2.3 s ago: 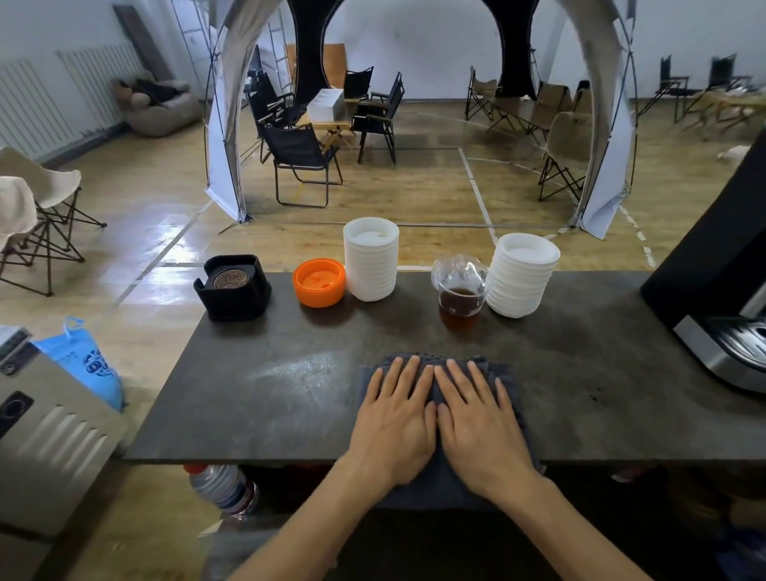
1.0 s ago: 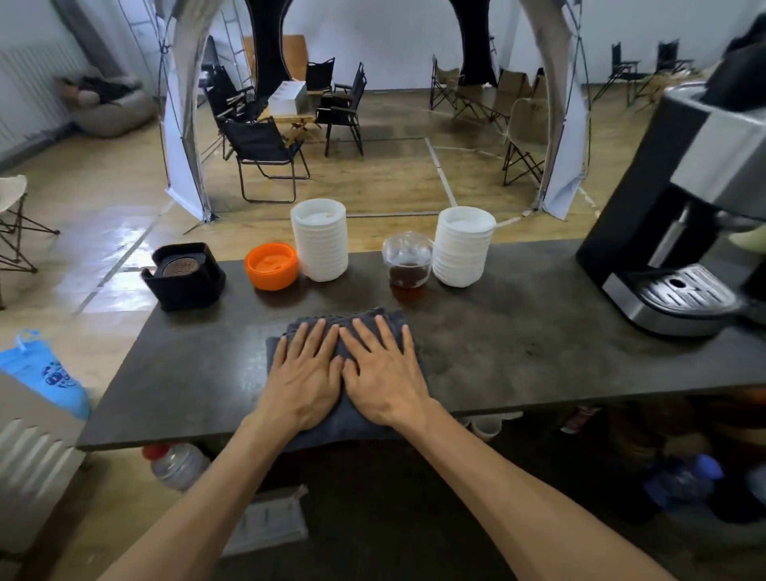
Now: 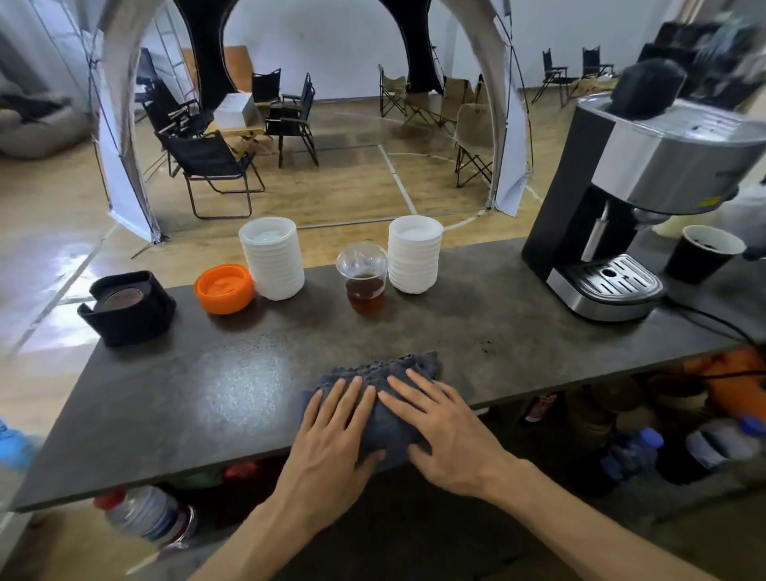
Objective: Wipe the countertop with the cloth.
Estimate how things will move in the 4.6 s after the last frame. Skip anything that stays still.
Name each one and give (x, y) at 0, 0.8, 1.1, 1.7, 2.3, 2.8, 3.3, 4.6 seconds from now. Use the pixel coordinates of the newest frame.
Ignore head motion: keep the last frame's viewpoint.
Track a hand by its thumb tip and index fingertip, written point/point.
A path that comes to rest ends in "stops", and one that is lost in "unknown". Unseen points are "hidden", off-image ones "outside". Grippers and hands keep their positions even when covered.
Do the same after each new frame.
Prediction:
dark blue-grey cloth: (377, 413) (445, 415) (490, 345) (484, 361) (486, 377) (404, 388) (444, 387) (660, 345)
left hand: (381, 457)/(371, 390) (421, 397)/(424, 386) (468, 304)/(461, 285) (475, 340)/(460, 306) (476, 349)/(462, 316) (397, 364)/(383, 330) (461, 400)/(428, 336) (641, 347)/(636, 314)
right hand: (404, 440)/(381, 384) (461, 389)/(456, 374) (498, 305)/(491, 275) (476, 334)/(468, 303) (475, 342)/(469, 311) (396, 356)/(392, 323) (457, 439)/(437, 347) (697, 342)/(675, 318)

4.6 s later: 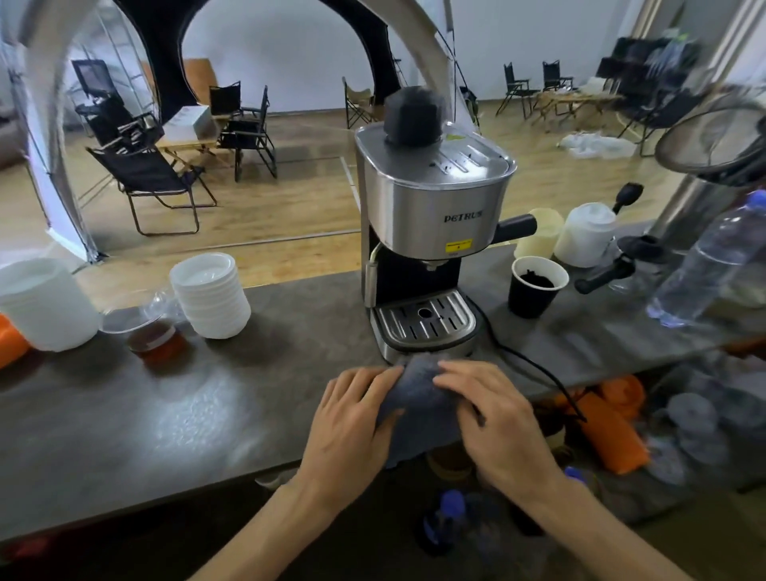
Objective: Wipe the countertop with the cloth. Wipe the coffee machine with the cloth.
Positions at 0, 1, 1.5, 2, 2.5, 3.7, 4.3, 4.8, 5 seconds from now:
dark blue-grey cloth: (419, 407) (432, 342) (443, 359) (440, 327) (495, 396) (313, 377) (347, 453) (501, 104) (474, 149)
left hand: (399, 410)/(401, 369) (435, 358)/(422, 314) (421, 382)/(432, 343) (434, 338)/(428, 300) (476, 426)/(481, 375) (307, 391)/(305, 341) (322, 483)/(347, 423) (469, 149)/(486, 46) (465, 133)/(455, 103)
right hand: (460, 402)/(437, 374) (432, 353)/(437, 312) (451, 374)/(444, 337) (448, 337)/(444, 300) (505, 415)/(499, 365) (326, 380)/(321, 333) (369, 469)/(351, 415) (524, 143)/(513, 27) (486, 128)/(463, 108)

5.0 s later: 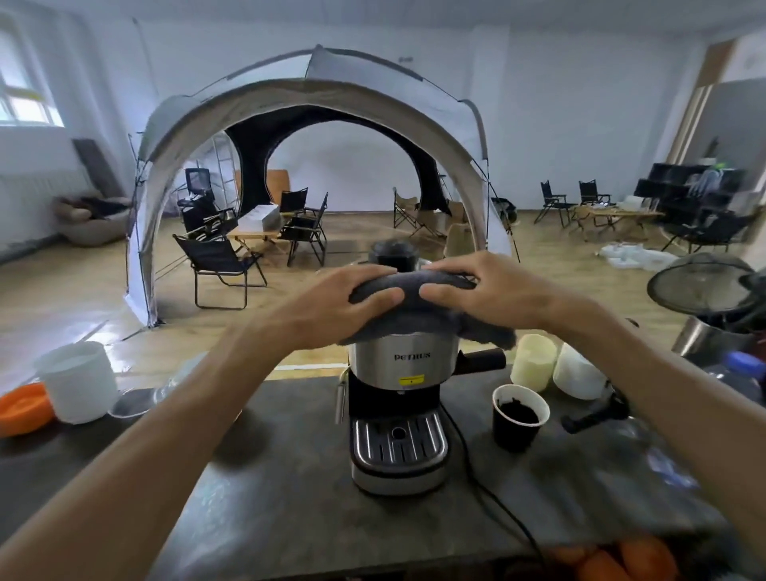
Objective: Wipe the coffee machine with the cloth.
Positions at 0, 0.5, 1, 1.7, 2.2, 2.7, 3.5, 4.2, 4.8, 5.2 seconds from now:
dark blue-grey cloth: (416, 305) (413, 316) (418, 336) (411, 257) (406, 303) (416, 338) (414, 366) (436, 298) (331, 326) (315, 259)
left hand: (402, 297)/(406, 267) (405, 350)/(407, 293) (405, 361)/(407, 311) (391, 262)/(391, 238) (385, 296)/(396, 278) (402, 367)/(405, 310) (384, 389)/(402, 337) (416, 284)/(415, 281) (312, 352)/(340, 297) (297, 268)/(307, 230)
right hand: (422, 293)/(413, 271) (413, 349)/(408, 292) (423, 354)/(425, 325) (408, 296)/(418, 242) (418, 307)/(410, 278) (428, 357)/(429, 305) (426, 396)/(427, 340) (446, 283)/(454, 293) (340, 344)/(359, 305) (328, 262)/(327, 235)

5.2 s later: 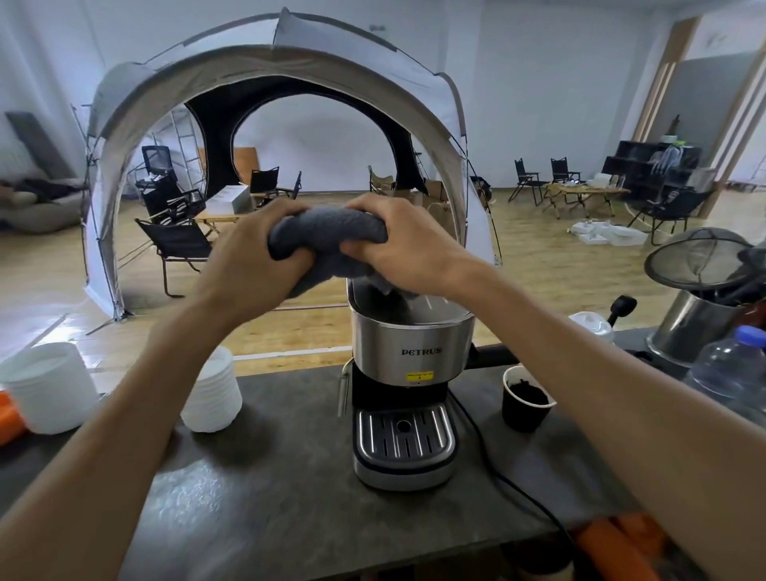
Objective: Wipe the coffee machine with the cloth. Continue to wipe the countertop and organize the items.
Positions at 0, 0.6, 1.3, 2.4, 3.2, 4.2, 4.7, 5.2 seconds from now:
dark blue-grey cloth: (328, 243) (356, 349) (436, 345) (451, 501) outside outside outside outside
left hand: (308, 254)/(317, 210) (351, 359)/(361, 313) (403, 373)/(410, 315) (438, 532)/(434, 481) outside/(393, 563) outside outside (4, 567)/(50, 506)
right hand: (344, 247)/(339, 216) (380, 338)/(367, 291) (465, 376)/(457, 319) (482, 512)/(460, 465) outside/(420, 544) (77, 580)/(75, 552) (71, 519)/(84, 482) (45, 552)/(83, 494)

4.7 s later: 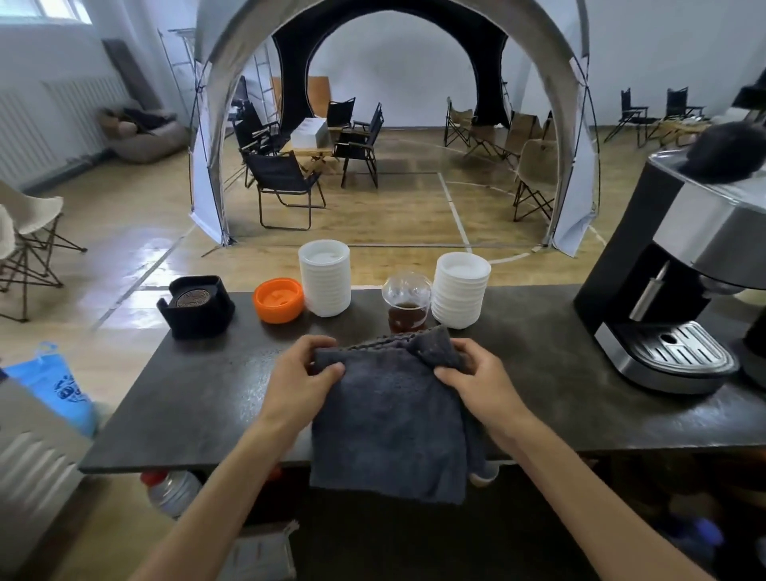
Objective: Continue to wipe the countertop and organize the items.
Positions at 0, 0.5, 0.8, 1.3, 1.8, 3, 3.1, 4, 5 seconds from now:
dark blue-grey cloth: (393, 416) (392, 421) (452, 422) (512, 417) (327, 422) (178, 418) (178, 409) (185, 437) (276, 409)
black square tamping holder: (196, 307) (196, 307) (196, 307) (196, 307) (196, 307) (195, 308) (192, 307) (181, 295) (191, 296)
left hand: (344, 367)/(338, 342) (384, 399)/(382, 365) (449, 402)/(443, 364) (510, 399)/(512, 365) (322, 413)/(324, 375) (199, 323)/(205, 272) (196, 320)/(201, 274) (187, 313)/(189, 254) (285, 318)/(287, 276)
right hand: (435, 371)/(434, 345) (400, 395)/(404, 359) (457, 398)/(457, 366) (516, 392)/(523, 362) (330, 398)/(336, 361) (135, 407)/(189, 353) (138, 394)/(189, 347) (147, 429)/(189, 386) (248, 397)/(279, 378)

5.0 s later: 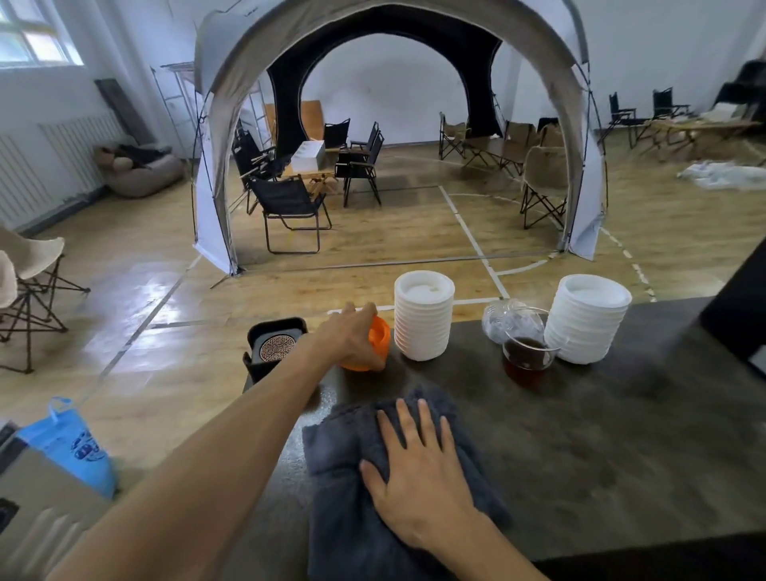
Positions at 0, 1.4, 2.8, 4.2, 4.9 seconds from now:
dark blue-grey cloth: (395, 485) (474, 473) (442, 375) (523, 505) outside
round orange container: (369, 343) (334, 337) stops
stack of white lids: (423, 315) (424, 313) (400, 256) (446, 327) (446, 327)
left hand: (385, 368)/(374, 315) (455, 323)/(399, 290) (431, 275)/(386, 244) (481, 468)/(446, 450) outside
right hand: (363, 475)/(385, 441) (447, 448)/(457, 392) (425, 353)/(425, 325) (545, 448)/(571, 436) outside

